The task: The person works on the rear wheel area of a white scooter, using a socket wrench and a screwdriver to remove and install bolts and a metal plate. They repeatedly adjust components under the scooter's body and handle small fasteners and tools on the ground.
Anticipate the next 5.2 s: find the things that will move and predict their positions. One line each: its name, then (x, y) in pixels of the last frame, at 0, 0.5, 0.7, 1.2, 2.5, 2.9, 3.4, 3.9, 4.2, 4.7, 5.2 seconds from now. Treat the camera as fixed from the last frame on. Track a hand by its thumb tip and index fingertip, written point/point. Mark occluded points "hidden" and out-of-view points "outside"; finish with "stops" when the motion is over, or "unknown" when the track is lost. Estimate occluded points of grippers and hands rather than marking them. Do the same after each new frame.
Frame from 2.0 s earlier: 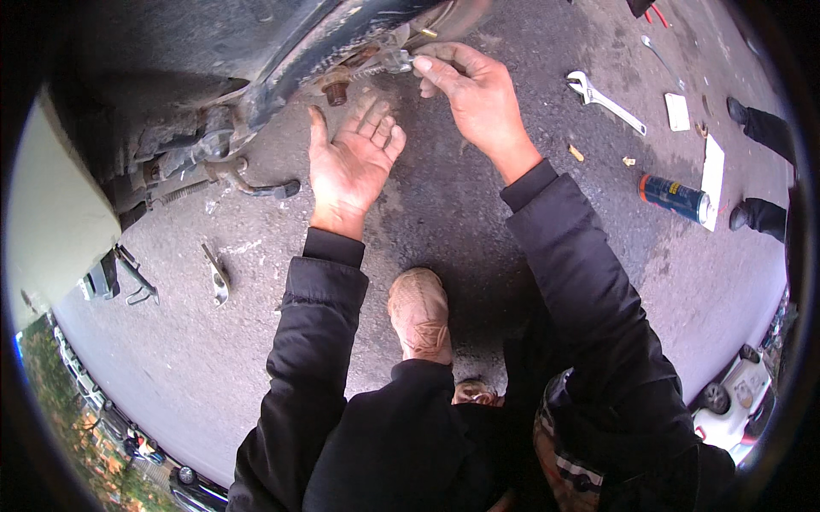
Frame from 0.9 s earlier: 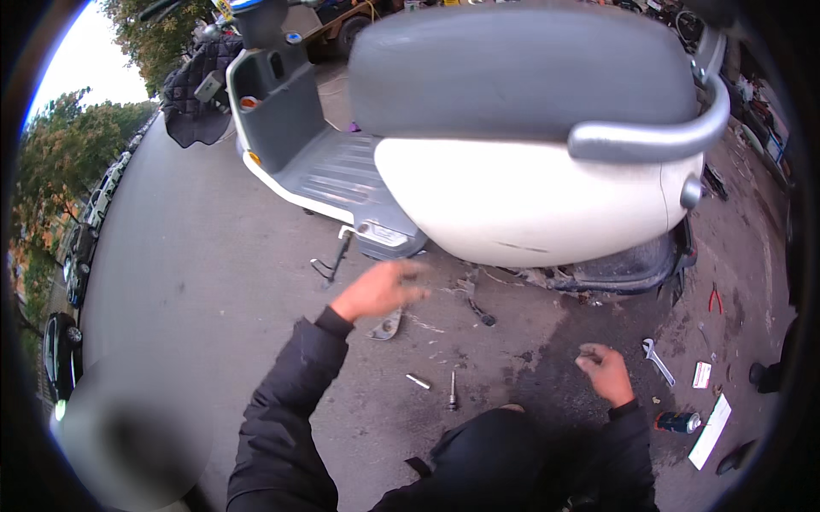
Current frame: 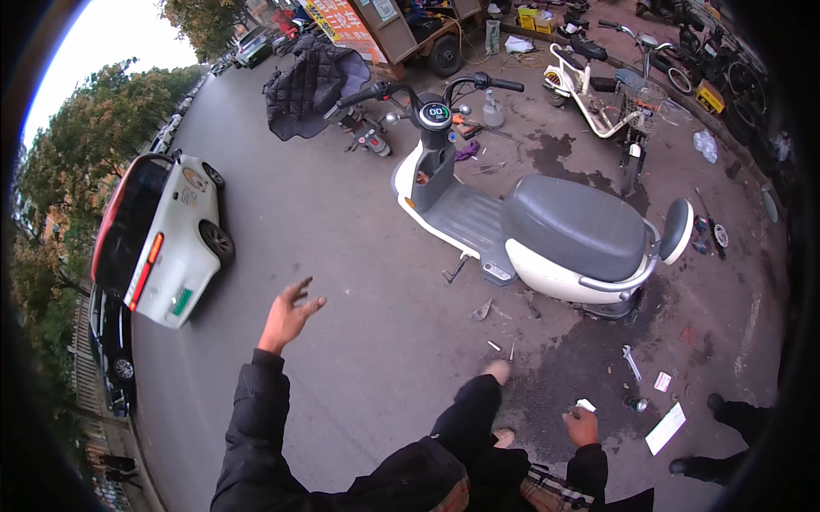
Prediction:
left hand: (325, 299)/(309, 279) (370, 115)/(350, 90) (370, 117)/(359, 109) (363, 114)/(358, 112) (351, 109)/(348, 101) (348, 114)/(338, 111) (356, 130)/(351, 129) (344, 116)/(340, 114) stops
right hand: (565, 417)/(570, 413) (547, 418)/(553, 417) (529, 413)/(536, 413) (516, 382)/(521, 383) (487, 392)/(494, 397) (470, 407)/(473, 411) (443, 433)/(441, 434) (424, 437)/(423, 438) (429, 437)/(428, 438) stops

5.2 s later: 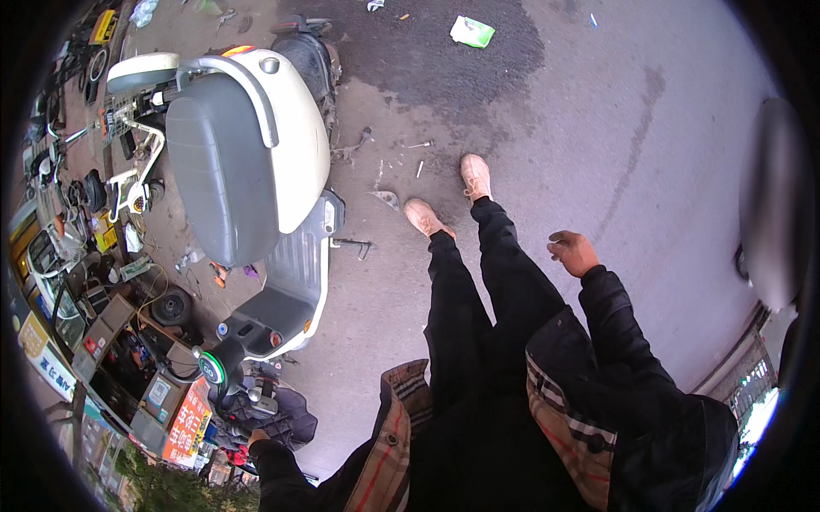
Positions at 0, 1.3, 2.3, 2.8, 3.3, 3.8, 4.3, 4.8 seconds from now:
left hand: (260, 430)/(261, 433) (262, 434)/(264, 438) (316, 279)/(308, 275) (353, 102)/(364, 87) (337, 103)/(344, 71) (333, 103)/(343, 71) (335, 104)/(345, 78) (336, 105)/(346, 78)
right hand: (551, 246)/(552, 242) (552, 233)/(553, 228) (484, 100)/(487, 95) (352, 55)/(362, 60) (337, 65)/(344, 67) stops

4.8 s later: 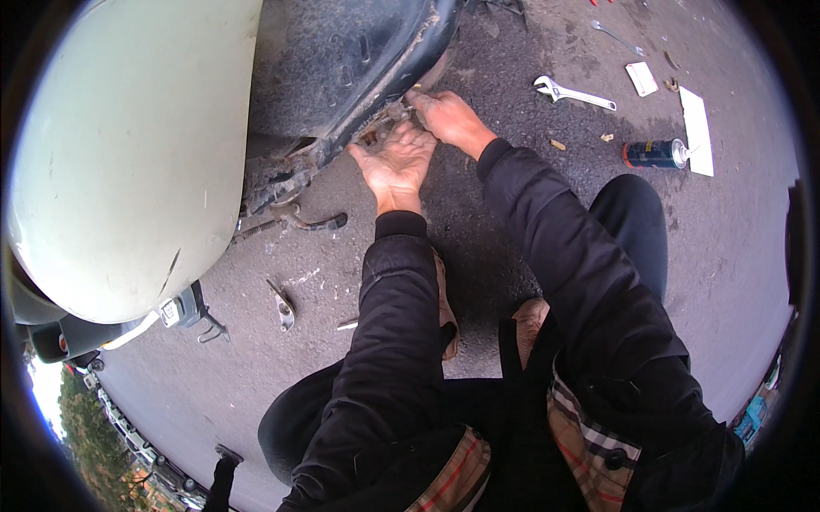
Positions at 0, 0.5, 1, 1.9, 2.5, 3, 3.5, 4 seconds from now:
left hand: (343, 146)/(399, 129) (344, 146)/(401, 127) (343, 147)/(400, 127) (418, 155)/(430, 160) (325, 330)/(322, 322) (363, 313)/(349, 320) (398, 299)/(393, 305) (305, 314)/(301, 318)
right hand: (410, 98)/(414, 108) (414, 94)/(413, 106) (411, 97)/(413, 111) (452, 139)/(459, 143) (467, 217)/(446, 205) (437, 241)/(427, 229) (447, 228)/(437, 215) (456, 232)/(446, 219)

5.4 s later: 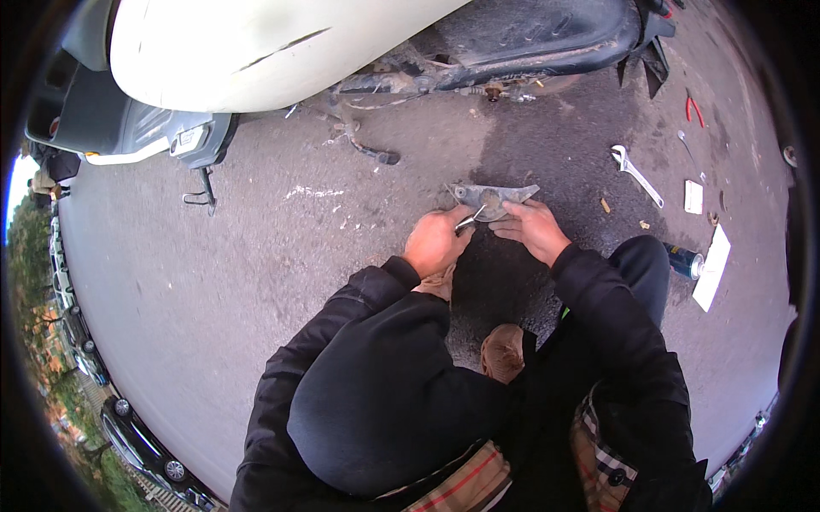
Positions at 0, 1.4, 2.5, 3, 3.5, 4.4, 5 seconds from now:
triangular metal cover plate: (491, 201) (475, 252) (434, 229) (469, 254) (501, 265) (495, 277) (500, 278)
screwdriver bit with dark adapter: (469, 220) (346, 314) hidden hidden hidden (490, 263) (505, 268)
left hand: (469, 231)/(468, 217) (355, 304)/(351, 302) (336, 356)/(326, 359) (325, 346)/(318, 347) (320, 310)/(314, 311) (478, 270)/(467, 248) (488, 277)/(482, 256)
right hand: (507, 204)/(498, 203) (485, 239)/(488, 237) (449, 219)/(459, 216) (487, 246)/(500, 247) (515, 269)/(517, 269) (506, 285)/(509, 286) (515, 279)/(505, 274)

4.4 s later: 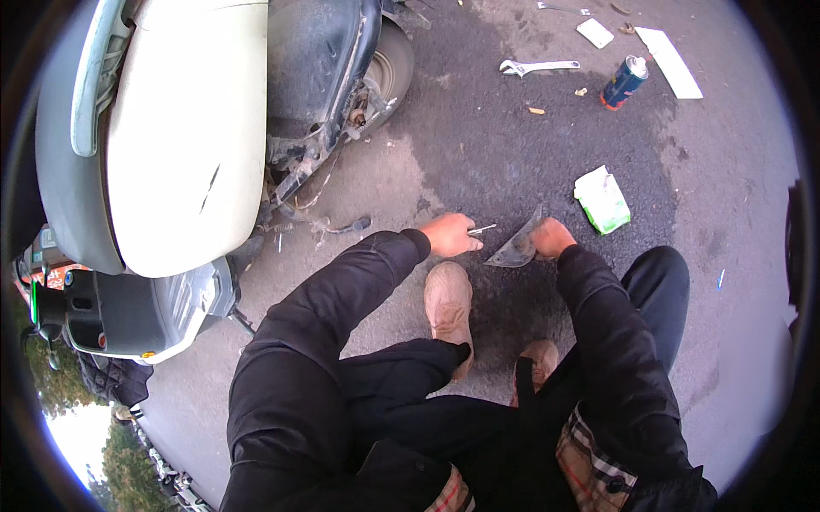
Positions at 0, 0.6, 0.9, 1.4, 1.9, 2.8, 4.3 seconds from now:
triangular metal cover plate: (518, 244) (506, 237) (505, 235) (493, 225) stops
silver socket: hidden hidden hidden hidden hidden (437, 190) (424, 244)
screwdriver bit with dark adapter: (479, 230) (493, 223) (486, 215) (446, 185) (422, 179) (434, 184) (425, 228)
green and white packet: (602, 200) (602, 200) (602, 200) (602, 200) (584, 212) (571, 250) (566, 232)
left hand: (483, 246)/(465, 238) (496, 244)/(482, 234) (496, 238)/(475, 228) (456, 199)/(445, 206) (433, 190)/(428, 201) (451, 192)/(446, 200) (436, 242)/(429, 247)
right hand: (532, 243)/(537, 242) (520, 229)/(513, 233) (522, 226)/(516, 231) (531, 201)/(538, 209) (597, 196)/(605, 185) (582, 238)/(590, 219) (578, 186)/(586, 185)

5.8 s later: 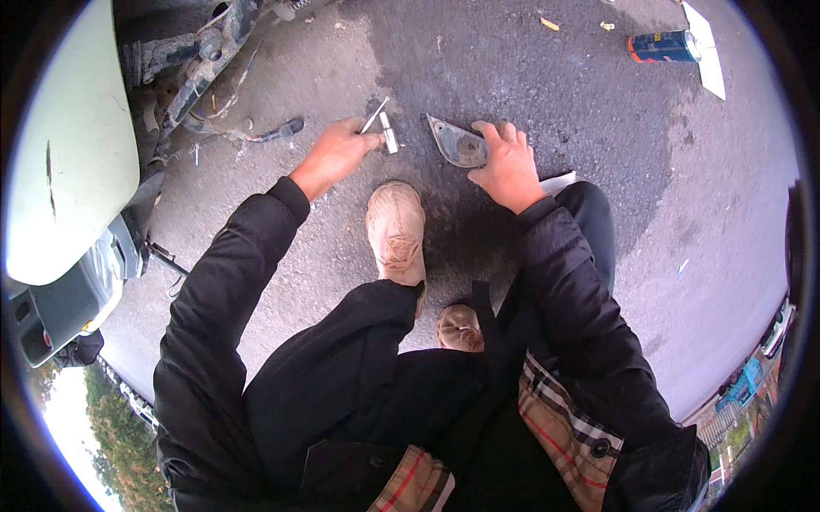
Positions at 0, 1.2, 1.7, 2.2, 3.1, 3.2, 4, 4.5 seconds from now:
triangular metal cover plate: (460, 145) (388, 92) (358, 114) (397, 79) (391, 91) (395, 90) (440, 144) (438, 145)
screwdriver bit with dark adapter: (372, 119) (326, 80) (315, 86) (315, 115) (321, 107) (324, 108) (232, 129) (212, 123)
left hand: (380, 139)/(368, 148) (356, 102)/(354, 97) (345, 107)/(339, 99) (329, 103)/(347, 112) (356, 119)/(352, 97) (356, 119)/(351, 98) (226, 114)/(229, 107) (196, 107)/(201, 103)
right hand: (482, 158)/(482, 132) (453, 105)/(475, 68) (377, 126)/(383, 110) (444, 78)/(434, 71) (419, 59)/(412, 67) (422, 59)/(416, 64) (460, 119)/(452, 110) (459, 120)/(451, 111)

